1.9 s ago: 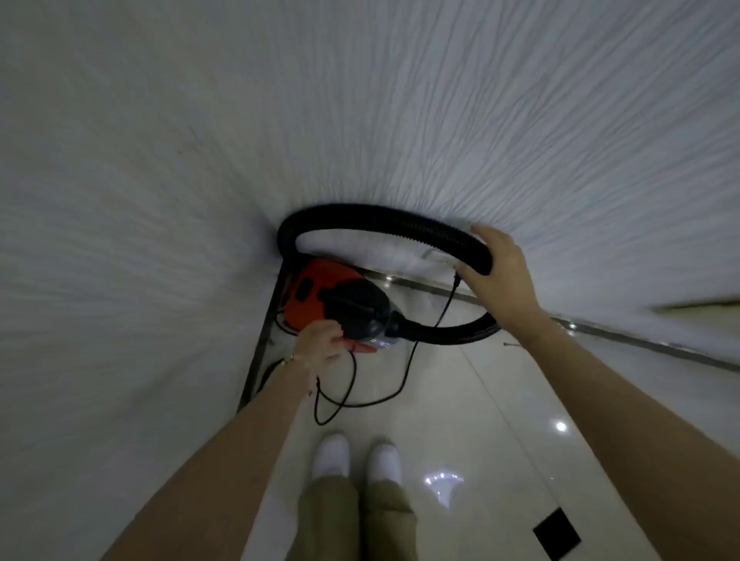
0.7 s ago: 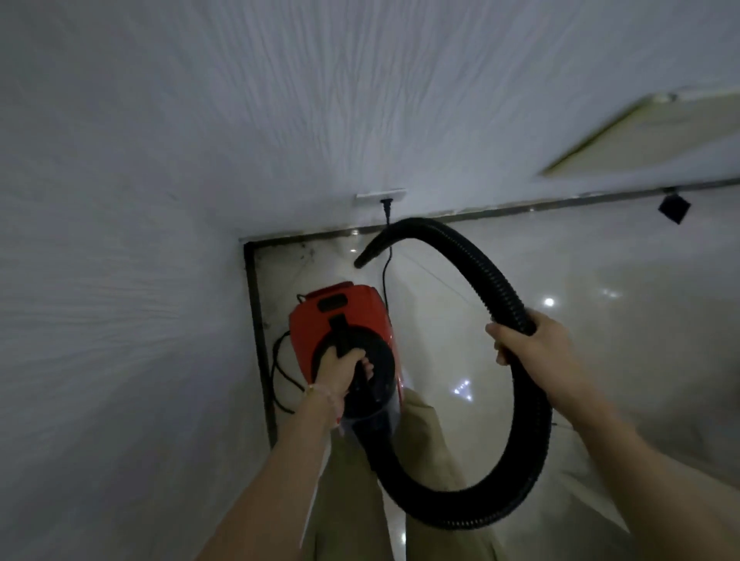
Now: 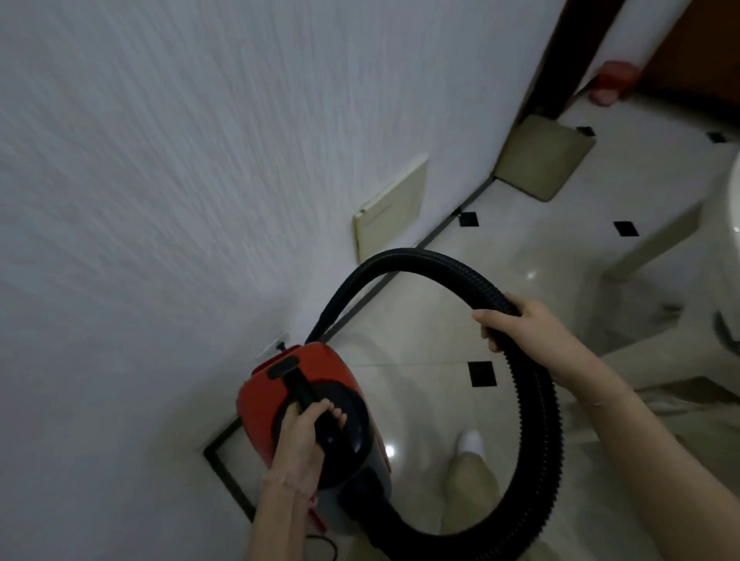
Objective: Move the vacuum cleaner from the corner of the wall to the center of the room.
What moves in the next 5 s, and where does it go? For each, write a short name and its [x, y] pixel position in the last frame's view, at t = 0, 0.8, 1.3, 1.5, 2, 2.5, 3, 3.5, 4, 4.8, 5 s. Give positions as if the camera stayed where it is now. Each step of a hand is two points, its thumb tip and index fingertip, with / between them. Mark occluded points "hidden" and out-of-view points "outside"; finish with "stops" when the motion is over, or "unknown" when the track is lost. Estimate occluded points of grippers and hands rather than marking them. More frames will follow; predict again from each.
red canister vacuum cleaner: [318, 430] [501, 243] [543, 119] [563, 85] [628, 38] [668, 8] outside outside outside outside outside
black ribbed vacuum hose: [532, 376] [688, 209] [703, 101] [716, 72] outside outside outside outside outside outside outside
left hand: [330, 403]/[328, 401] [507, 218]/[503, 212] [549, 104]/[553, 97] [571, 74]/[575, 68] [634, 28]/[636, 23] outside outside outside outside outside outside
right hand: [468, 314]/[476, 321] [644, 143]/[638, 153] [682, 55]/[679, 67] [704, 29]/[701, 39] outside outside outside outside outside outside outside

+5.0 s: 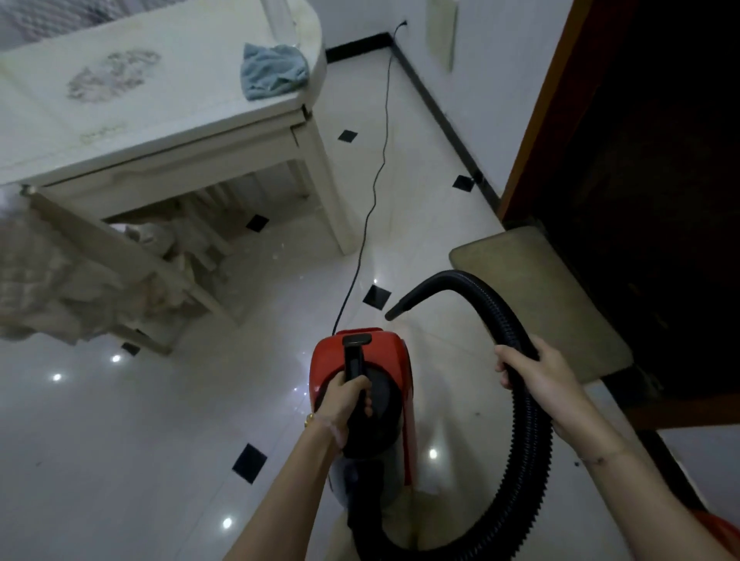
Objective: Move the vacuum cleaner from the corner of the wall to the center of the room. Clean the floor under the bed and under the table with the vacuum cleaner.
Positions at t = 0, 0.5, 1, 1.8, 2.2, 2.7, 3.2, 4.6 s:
red canister vacuum cleaner: [364, 412] [334, 404] [315, 363] [267, 363] [269, 372] [310, 358] [316, 355] [320, 346]
black ribbed vacuum hose: [531, 416] [466, 426] [372, 443] [216, 487] [227, 446] [266, 414] [274, 400] [279, 395]
left hand: [369, 385]/[368, 381] [337, 383]/[335, 380] [326, 357]/[329, 354] [272, 364]/[273, 363] [276, 373]/[270, 373] [305, 362]/[303, 359] [307, 351]/[314, 348] [321, 377]/[341, 369]
right hand: [495, 345]/[498, 347] [437, 359]/[439, 357] [397, 377]/[404, 373] [275, 442]/[286, 445] [262, 420]/[280, 421] [270, 398]/[280, 407] [308, 392]/[307, 397] [299, 387]/[295, 389]

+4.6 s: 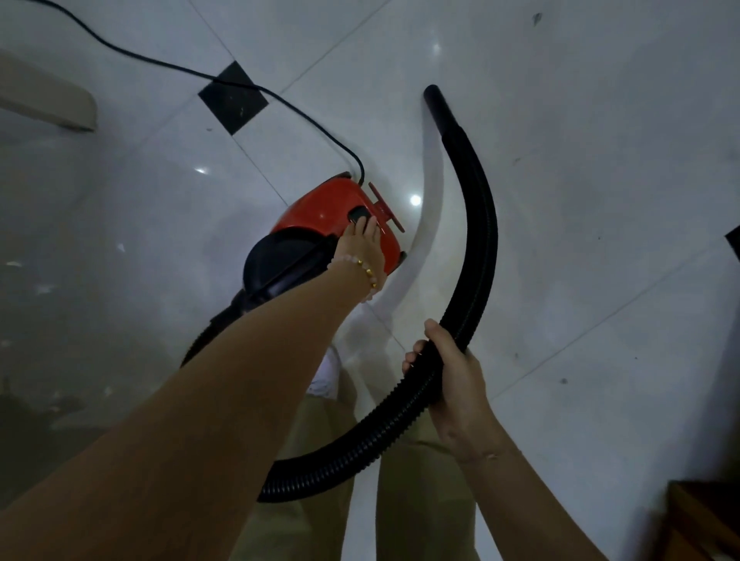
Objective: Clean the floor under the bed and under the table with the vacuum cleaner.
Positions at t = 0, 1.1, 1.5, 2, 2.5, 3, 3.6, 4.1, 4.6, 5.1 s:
black ribbed vacuum hose: [425, 376] [158, 415] outside outside [34, 369] [43, 395] [32, 450] [37, 499] [61, 463] [68, 443]
left hand: [378, 267]/[376, 221] [213, 462]/[199, 395] outside outside/[11, 469] [66, 393]/[74, 384] [76, 411]/[83, 387] outside/[56, 463] [9, 519]/[49, 493] [6, 488]/[108, 437] [19, 466]/[109, 419]
right hand: [422, 321]/[420, 333] [75, 416]/[67, 374] outside outside outside outside outside outside/[19, 487] [0, 496]/[31, 468] [13, 477]/[37, 453]

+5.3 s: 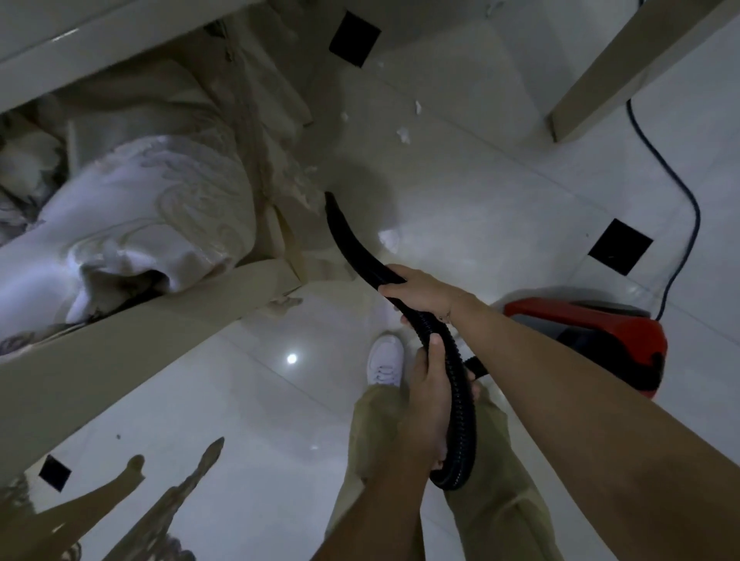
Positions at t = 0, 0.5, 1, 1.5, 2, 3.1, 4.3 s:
black ribbed vacuum hose: [430, 330] [428, 310] [428, 283] [424, 297] [413, 289] [442, 291] [448, 245]
left hand: [441, 331]/[461, 351] [420, 303]/[448, 329] [433, 286]/[448, 305] [432, 300]/[448, 313] [412, 291]/[433, 299] [447, 298]/[458, 320] [453, 250]/[466, 263]
right hand: [378, 286]/[374, 275] [371, 261]/[368, 249] [384, 235]/[380, 219] [370, 259]/[360, 243] [362, 251]/[355, 234] [394, 249]/[388, 245] [401, 208]/[389, 197]

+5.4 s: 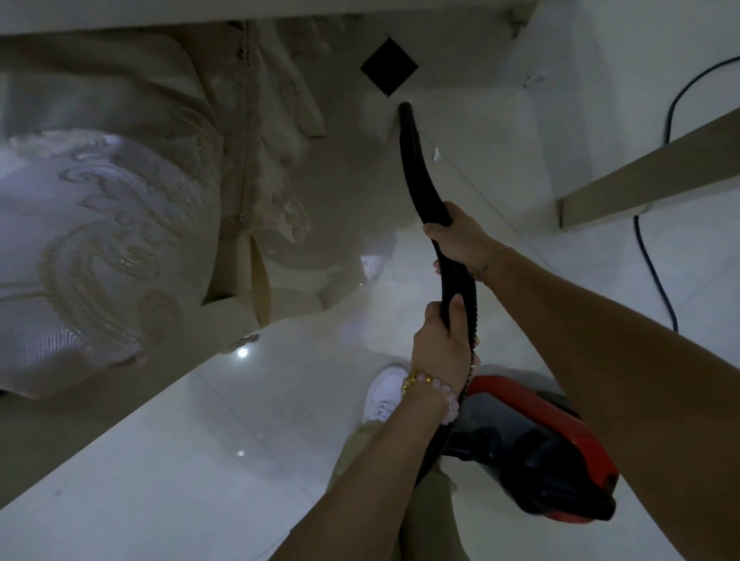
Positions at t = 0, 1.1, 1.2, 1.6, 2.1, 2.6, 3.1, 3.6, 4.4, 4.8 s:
black ribbed vacuum hose: [457, 283] [513, 291] [507, 288] [515, 286] [508, 270] [517, 262] [477, 339] [462, 406] [449, 414] [464, 380]
left hand: [456, 294]/[462, 313] [542, 317]/[519, 299] [534, 309]/[513, 296] [543, 305]/[522, 295] [538, 282]/[519, 275] [545, 275]/[527, 272] [505, 362]/[495, 361] [497, 435]/[484, 442] [483, 439]/[469, 439] [496, 405]/[481, 404]
right hand: [426, 225]/[426, 216] [514, 208]/[509, 202] [518, 212]/[514, 211] [514, 220]/[509, 201] [502, 201]/[511, 189] [512, 198]/[509, 190] [471, 258]/[467, 246] [437, 311]/[433, 311] [407, 316]/[405, 323] [425, 290]/[422, 294]

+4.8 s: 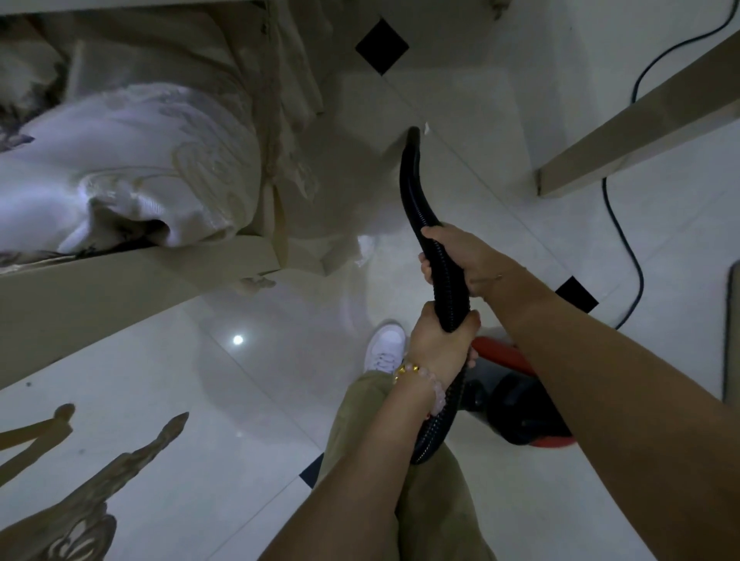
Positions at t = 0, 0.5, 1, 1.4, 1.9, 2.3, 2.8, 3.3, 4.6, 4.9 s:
black ribbed vacuum hose: [451, 298] [457, 298] [487, 316] [499, 332] [500, 349] [495, 351] [493, 361] [494, 353] [442, 369] [433, 369]
left hand: [475, 309]/[464, 314] [475, 309]/[465, 309] [504, 337]/[488, 339] [520, 356]/[498, 355] [519, 376]/[497, 368] [514, 381]/[493, 371] [512, 386]/[495, 382] [513, 377]/[496, 375] [477, 391]/[467, 391] [474, 384]/[469, 390]
right hand: [418, 230]/[416, 236] [440, 231]/[437, 238] [485, 255]/[478, 264] [505, 271]/[496, 281] [506, 285]/[497, 296] [500, 285]/[492, 297] [498, 294]/[490, 303] [496, 285]/[488, 291] [409, 307]/[404, 311] [385, 319]/[388, 332]

